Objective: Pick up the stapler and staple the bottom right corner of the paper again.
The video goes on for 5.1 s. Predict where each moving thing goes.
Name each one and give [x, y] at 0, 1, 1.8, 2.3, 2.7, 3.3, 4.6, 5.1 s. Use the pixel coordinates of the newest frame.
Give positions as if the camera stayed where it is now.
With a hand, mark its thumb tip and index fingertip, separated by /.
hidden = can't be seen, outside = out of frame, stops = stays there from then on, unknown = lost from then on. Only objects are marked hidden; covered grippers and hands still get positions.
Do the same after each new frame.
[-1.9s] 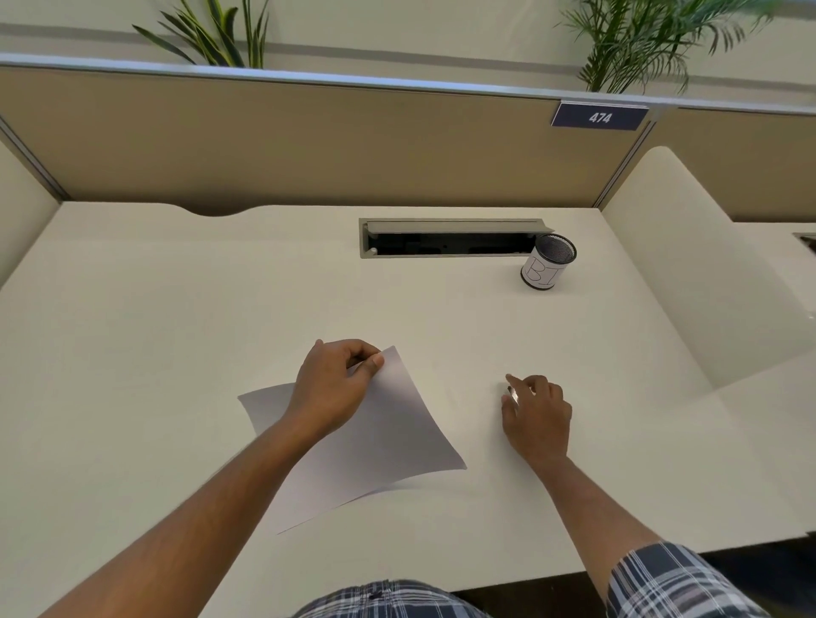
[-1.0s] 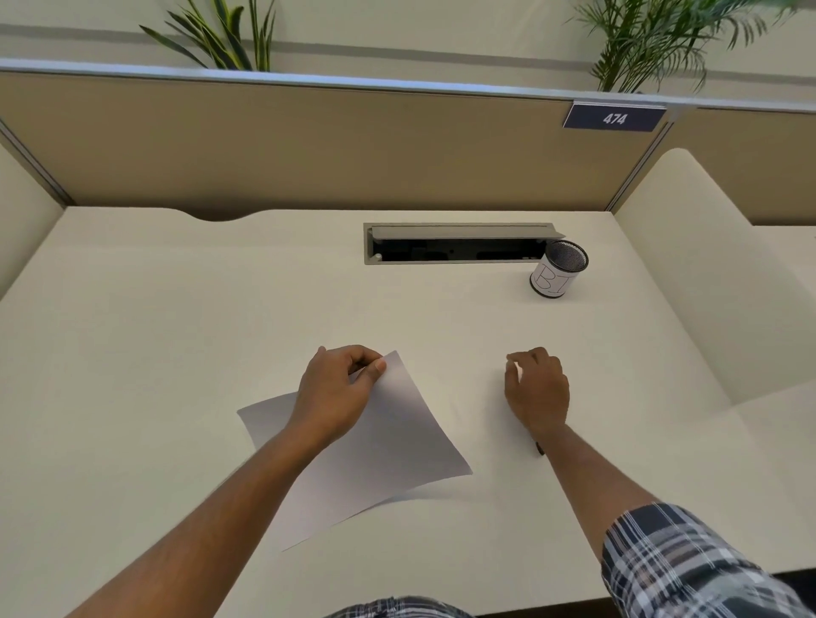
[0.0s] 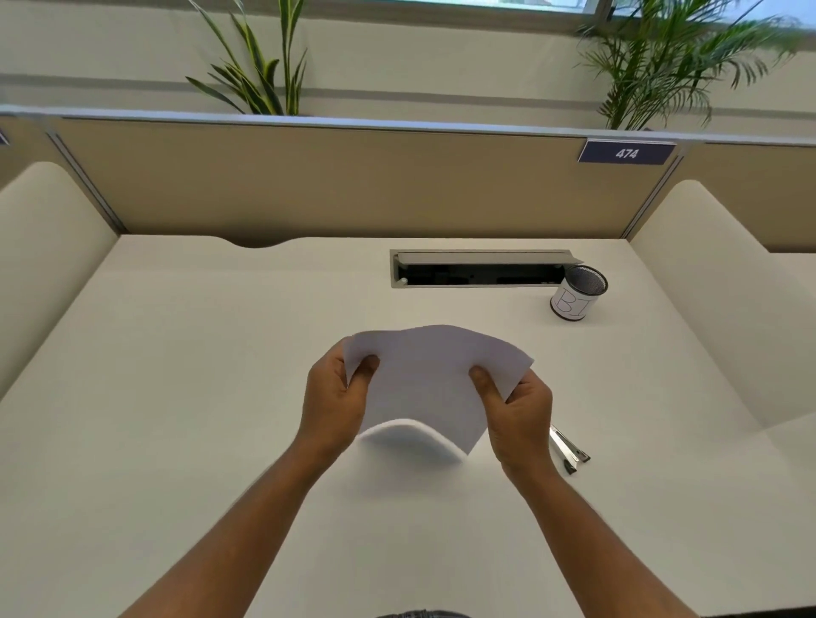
white paper sheets: [427, 380] [410, 400] [404, 408] [411, 407] [416, 369] [421, 396] [374, 369] [374, 367]
left hand: [370, 355]/[379, 337] [390, 366]/[391, 352] [332, 412]/[325, 405] [341, 383]/[346, 380] [368, 375]/[296, 335] [368, 403]/[372, 390] [342, 417]/[340, 404] [341, 413]/[338, 399]
right hand: [475, 370]/[478, 369] [462, 372]/[457, 351] [475, 411]/[479, 402] [473, 395]/[488, 348] [469, 386]/[468, 381] [459, 409]/[456, 407] [536, 456]/[556, 434] [545, 466]/[557, 455]

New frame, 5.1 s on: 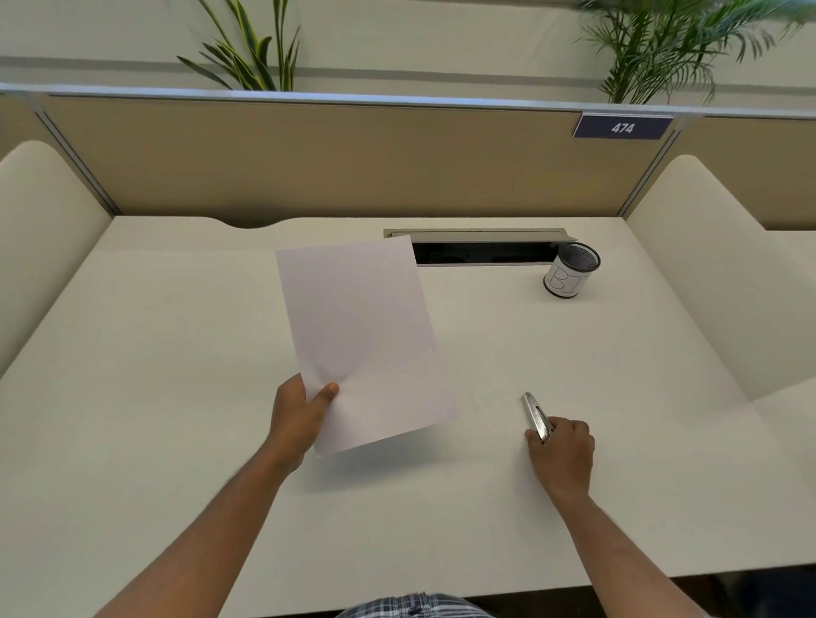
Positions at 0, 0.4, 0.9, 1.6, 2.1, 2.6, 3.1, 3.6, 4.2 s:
white paper sheets: [365, 342] [366, 335] [365, 326] [376, 327] [378, 328] [378, 327] [373, 323] [367, 323] [360, 321]
small metal stapler: [538, 418] [502, 406] [466, 440] [465, 438] [467, 436] [465, 431] [462, 424] [495, 436] [508, 457]
left hand: [333, 385]/[330, 373] [334, 379]/[331, 366] [331, 371]/[327, 358] stops
right hand: [534, 438]/[546, 427] [490, 409]/[511, 388] [459, 419]/[451, 411] [454, 424]/[452, 413] [452, 422]/[452, 415] [450, 422]/[453, 420] [454, 418]/[454, 406] [483, 447]/[494, 425] [452, 388]/[453, 387]

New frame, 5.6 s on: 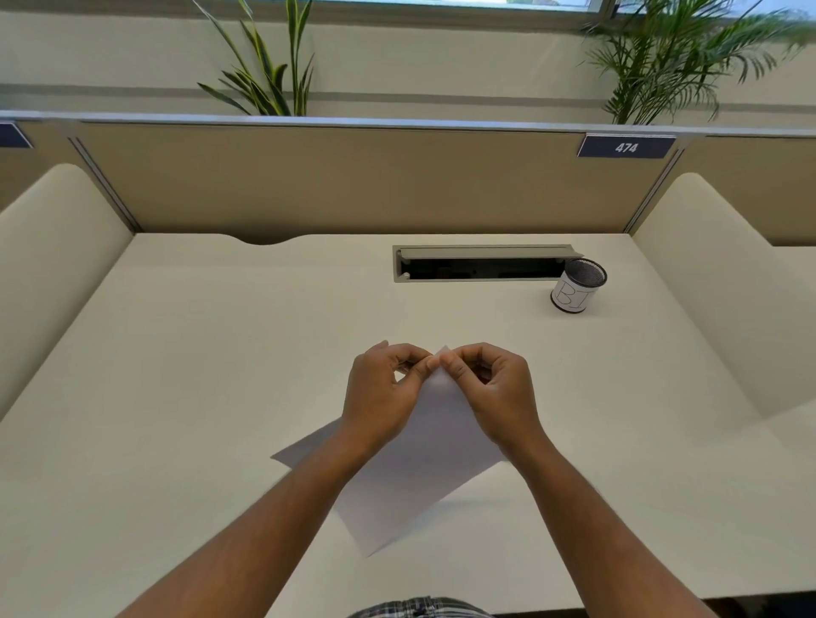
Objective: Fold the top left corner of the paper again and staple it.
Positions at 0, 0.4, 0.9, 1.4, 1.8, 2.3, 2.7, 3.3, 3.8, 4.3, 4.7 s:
white paper sheets: [408, 452] [417, 445] [403, 426] [414, 398] [411, 413] [415, 412] [418, 412] [422, 334] [415, 388] [406, 379] [410, 388]
left hand: [433, 358]/[435, 360] [427, 354]/[427, 352] [420, 348]/[416, 345] [403, 346]/[402, 341] [407, 348]/[409, 352] [411, 347]/[412, 350] [411, 346]/[411, 346] [419, 357]/[408, 331] [368, 351]/[382, 343] [350, 374]/[354, 351] [354, 398]/[357, 375]
right hand: [448, 353]/[444, 362] [456, 363]/[448, 361] [430, 373]/[419, 355] [422, 353]/[421, 354] [420, 352]/[418, 358] [428, 348]/[421, 358] [429, 361]/[425, 362] [436, 353]/[414, 336] [468, 356]/[484, 335] [456, 386]/[458, 377] [456, 403]/[451, 403]

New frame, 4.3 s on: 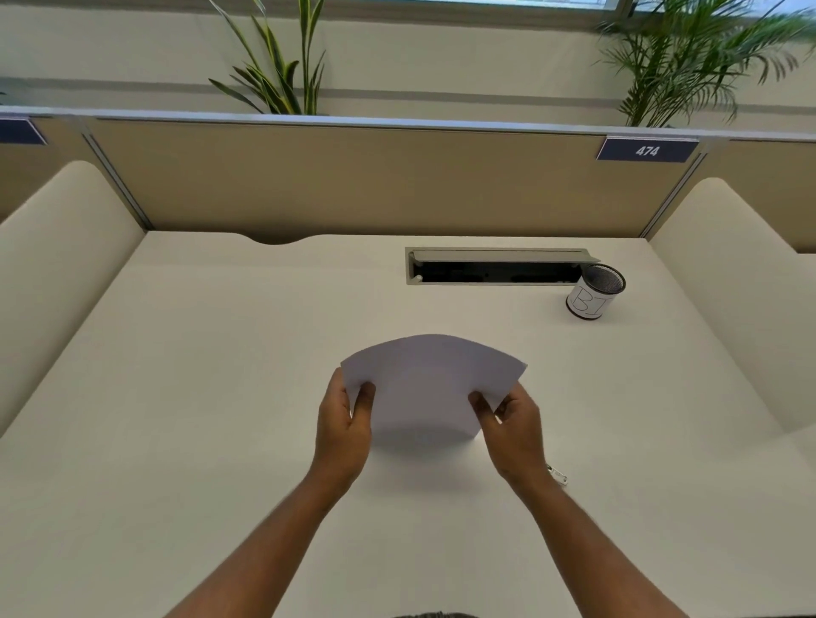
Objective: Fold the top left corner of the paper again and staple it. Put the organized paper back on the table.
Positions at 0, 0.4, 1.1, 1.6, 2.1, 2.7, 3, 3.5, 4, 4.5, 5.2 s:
white paper sheets: [425, 389] [428, 398] [411, 365] [380, 346] [362, 312] [346, 278] stops
left hand: [368, 383]/[373, 360] [370, 407]/[375, 384] [339, 374]/[349, 375] [318, 351]/[325, 352] [308, 315]/[308, 313] [304, 283]/[302, 284] [304, 278]/[301, 281] [305, 288]/[298, 279] [305, 287]/[298, 278] [325, 315]/[308, 297] [434, 398]/[421, 362]
right hand: [475, 396]/[478, 388] [474, 413]/[469, 413] [466, 378]/[460, 369] [433, 351]/[433, 343] [413, 317]/[413, 308] [384, 285]/[387, 276] [382, 280]/[387, 277] [380, 285]/[385, 279] [382, 284]/[387, 279] [391, 311]/[399, 302] [511, 389]/[511, 378]

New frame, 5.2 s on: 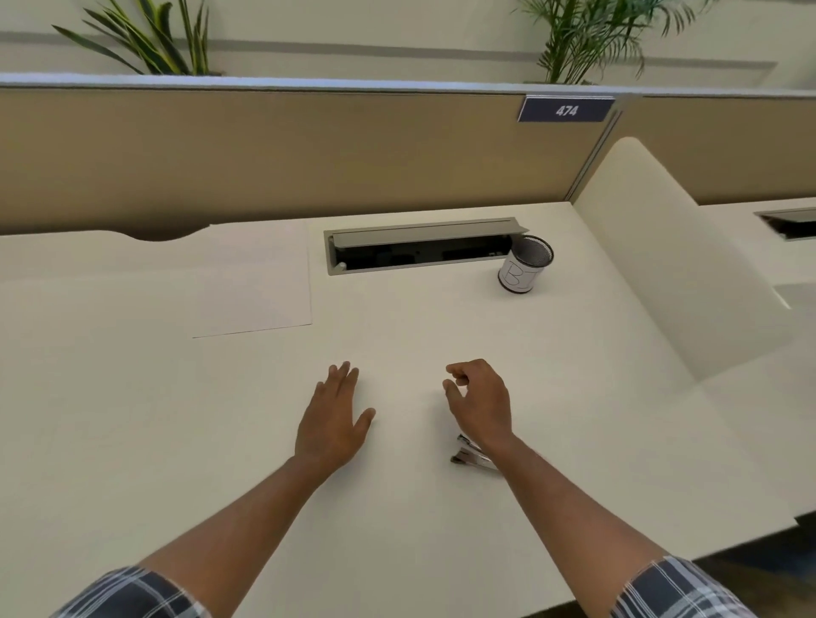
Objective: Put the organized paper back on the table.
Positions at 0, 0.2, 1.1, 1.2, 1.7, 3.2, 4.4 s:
left hand: [369, 406]/[351, 367] [397, 400]/[377, 361] [423, 378]/[407, 343] [424, 378]/[407, 343] [422, 378]/[406, 344] [448, 334]/[430, 304] [451, 331]/[427, 304]
right hand: [449, 384]/[449, 372] [488, 387]/[489, 372] [495, 386]/[493, 362] [493, 384]/[490, 365] [500, 353]/[490, 347] [545, 258]/[541, 259] [518, 284]/[516, 286]

